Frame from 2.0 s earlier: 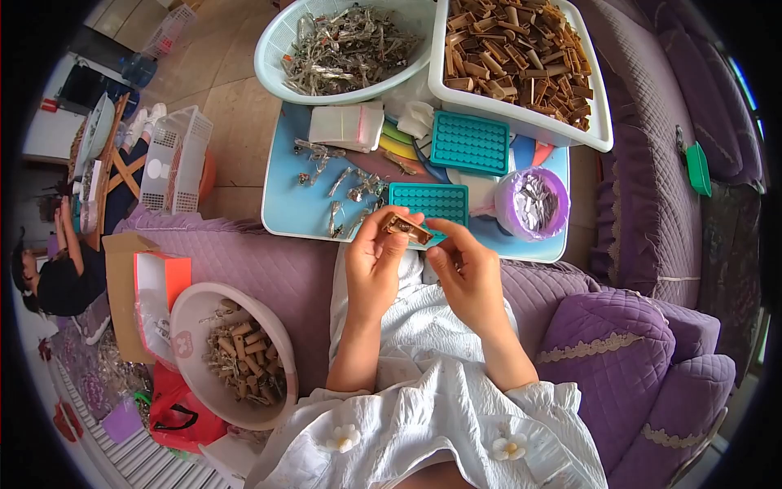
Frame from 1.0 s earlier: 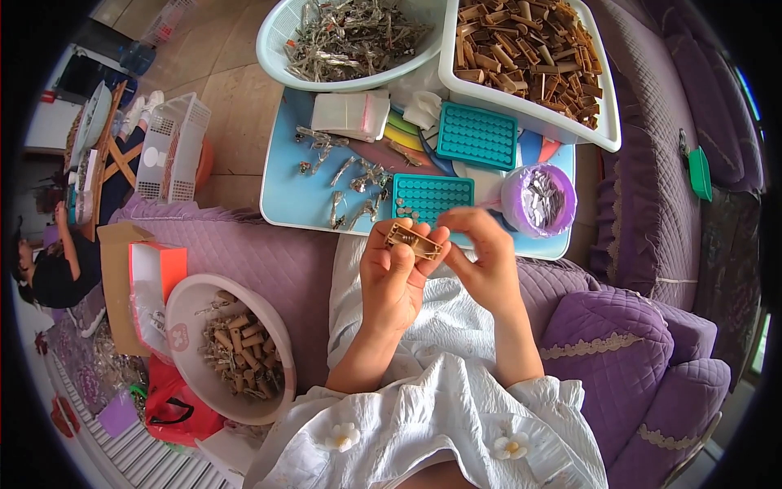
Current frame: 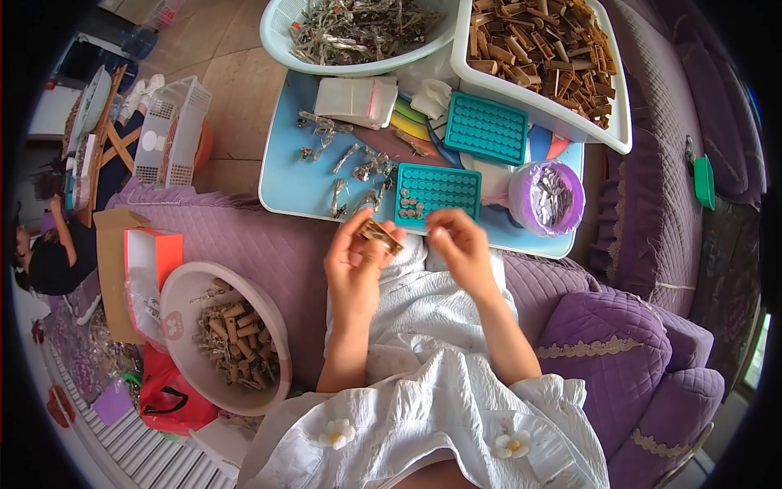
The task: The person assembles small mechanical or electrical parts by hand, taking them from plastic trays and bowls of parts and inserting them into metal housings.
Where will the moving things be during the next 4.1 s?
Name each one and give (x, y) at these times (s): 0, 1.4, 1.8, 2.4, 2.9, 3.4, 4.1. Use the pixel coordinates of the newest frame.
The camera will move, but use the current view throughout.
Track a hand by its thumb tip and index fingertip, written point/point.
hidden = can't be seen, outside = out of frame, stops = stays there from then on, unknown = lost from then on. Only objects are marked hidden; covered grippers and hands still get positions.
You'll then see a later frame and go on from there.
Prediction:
brown plastic half shell: (381, 237) (379, 251) (380, 247) (389, 250) (379, 244) (397, 251) (414, 248)
silver button cell battery: hidden (408, 194) (404, 193) (383, 236) hidden hidden hidden
silver button cell battery: hidden hidden hidden hidden (413, 199) (394, 237) (414, 243)
left hand: (379, 241)/(368, 209) (376, 245)/(382, 227) (378, 242)/(381, 222) (389, 242)/(390, 222) (376, 233)/(383, 222) (396, 246)/(398, 226) (418, 255)/(417, 237)
right hand: (431, 230)/(428, 223) (414, 192)/(415, 181) (407, 197)/(407, 189) (402, 241)/(394, 234) (417, 204)/(418, 194) (408, 243)/(406, 235) (428, 257)/(428, 249)

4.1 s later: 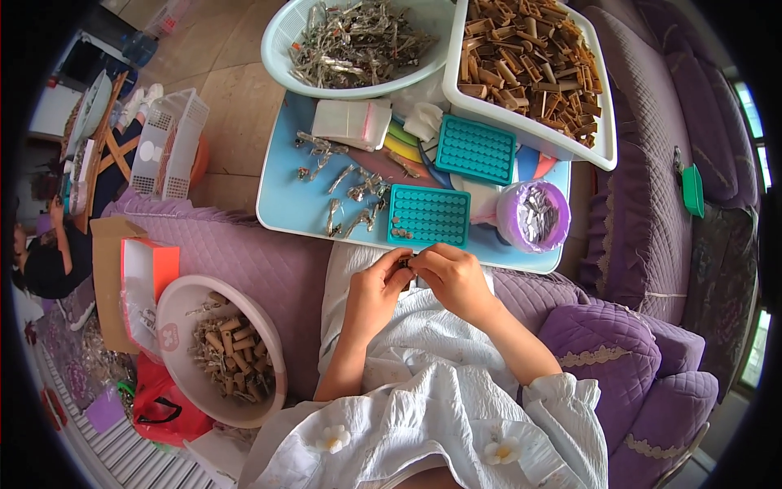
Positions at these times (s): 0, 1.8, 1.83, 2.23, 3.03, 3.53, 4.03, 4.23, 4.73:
brown plastic half shell: (407, 265) (392, 247) (391, 248) (397, 233) (403, 247) (400, 262) (412, 268) (413, 287) (409, 276)
brown plastic half shell: hidden (587, 58) (585, 58) (579, 108) (442, 240) (414, 261) (415, 278) (417, 295) (411, 277)
bundled silver wire light: hidden (399, 224) (398, 225) (403, 214) (397, 219) (392, 223) (410, 224) (413, 241) (432, 246)
left hand: (410, 272)/(410, 255) (382, 243)/(385, 221) (381, 243)/(385, 222) (380, 228)/(388, 206) (400, 261)/(387, 223) (414, 283)/(395, 246) (423, 290)/(414, 245) (417, 298)/(427, 262) (369, 275)/(411, 246)
right hand: (420, 273)/(420, 266) (581, 62)/(586, 61) (581, 64)/(584, 62) (600, 103)/(586, 93) (441, 255)/(434, 221) (417, 279)/(422, 250) (407, 286)/(429, 262) (405, 307)/(427, 286) (403, 302)/(435, 290)

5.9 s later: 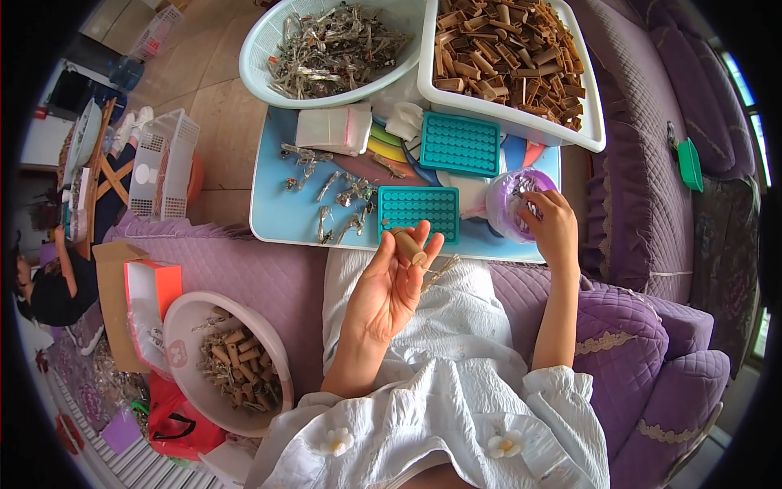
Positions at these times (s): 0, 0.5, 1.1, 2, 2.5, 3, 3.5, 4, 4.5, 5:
brown plastic half shell: (409, 248) (399, 247) (418, 268) (430, 269) (431, 263) (437, 274) (429, 316) (377, 300) hidden hidden
brown plastic half shell: (409, 248) (399, 247) (418, 268) (430, 269) (431, 263) (437, 274) (429, 316) (377, 300) hidden hidden
bundled silver wire light: (442, 269) (434, 255) hidden hidden hidden (402, 242) (444, 260) (344, 278) hidden hidden
small clear plastic tab: (523, 196) (538, 190) (430, 260) hidden hidden hidden hidden hidden hidden hidden
left hand: (380, 234)/(409, 230) (367, 239)/(400, 217) (390, 257)/(421, 234) (410, 250)/(439, 237) (414, 247)/(439, 238) (441, 289)/(418, 287) (455, 371)/(440, 259) (347, 291)/(361, 274) (202, 368)/(200, 368) (311, 228)/(302, 221)
right hand: (527, 212)/(531, 196) (551, 206)/(546, 191) (452, 261)/(452, 256) (449, 252)/(449, 241) (446, 245)/(443, 241) (481, 253)/(443, 269) (429, 326)/(417, 309) (370, 315)/(358, 287) (527, 69)/(526, 61) (523, 56)/(517, 41)

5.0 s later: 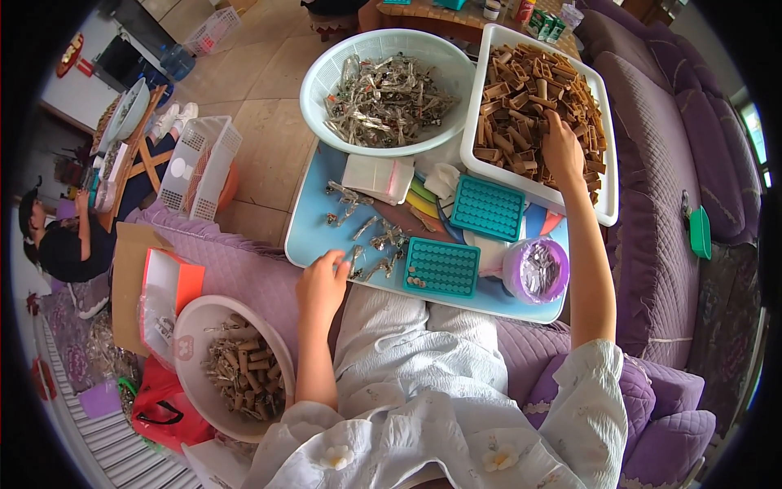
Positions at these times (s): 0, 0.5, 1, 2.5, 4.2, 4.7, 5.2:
bundled silver wire light: (338, 215) (343, 207) (360, 208) (346, 213) hidden outside (510, 62)
left hand: (343, 263)/(336, 254) (330, 210)/(327, 207) (339, 202)/(338, 201) (336, 189)/(335, 187) outside (339, 28)/(337, 20) (338, 71)/(330, 67)
right hand: (554, 131)/(550, 116) (580, 157)/(580, 149) (580, 174)/(581, 167) (572, 176)/(573, 169) (572, 182)/(573, 178) (560, 172)/(559, 167) (562, 173)/(561, 168)

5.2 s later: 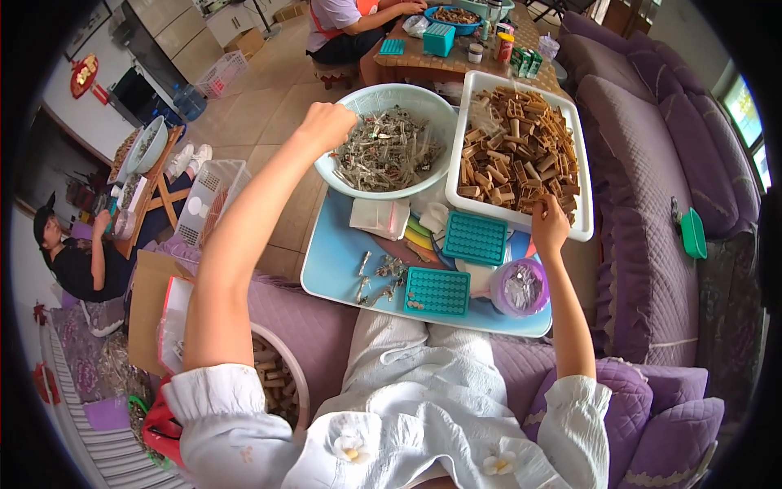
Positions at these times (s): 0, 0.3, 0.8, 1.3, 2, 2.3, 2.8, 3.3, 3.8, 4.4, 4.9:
brown plastic half shell: hidden hidden hidden hidden hidden hidden hidden (544, 200) (569, 193) (485, 293) (459, 289)
bundled silver wire light: (481, 116) (373, 59) hidden hidden (349, 189) hidden hidden hidden (489, 96) (450, 282) (431, 297)
left hand: (349, 131)/(342, 127) (330, 34)/(322, 32) (321, 9)/(310, 9) outside (354, 95)/(350, 90) outside (360, 200)/(361, 186) (468, 119)/(460, 101) (486, 98)/(483, 92) (448, 287)/(446, 273) (426, 296)/(424, 288)

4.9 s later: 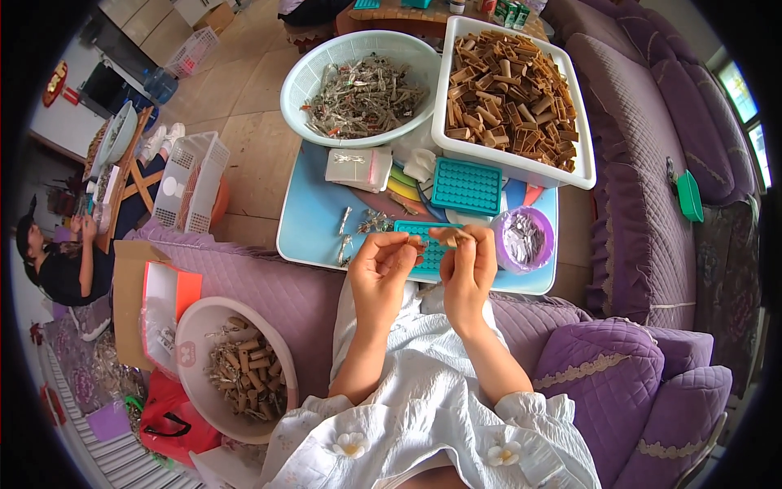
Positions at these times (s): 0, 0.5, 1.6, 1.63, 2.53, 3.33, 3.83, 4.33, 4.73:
brown plastic half shell: (450, 236) (422, 236) (385, 241) (387, 242) (388, 250) (401, 252) (370, 255) (343, 256) (366, 272)
bundled silver wire light: (417, 248) (410, 251) (396, 256) (397, 258) (396, 256) (401, 253) (375, 260) (345, 258) (365, 269)
left hand: (411, 247)/(407, 238) (405, 250)/(384, 236) (382, 241)/(384, 225) (381, 241)/(384, 225) (375, 251)/(385, 235) (404, 256)/(403, 241) (358, 253)/(367, 236) (339, 255)/(341, 241) (366, 269)/(364, 252)
right hand: (469, 237)/(456, 238) (430, 247)/(424, 248) (416, 257)/(421, 254) (417, 255)/(422, 254) (418, 257)/(421, 259) (408, 256)/(409, 255) (430, 245)/(403, 266) (429, 243)/(429, 229) (416, 264)/(411, 247)

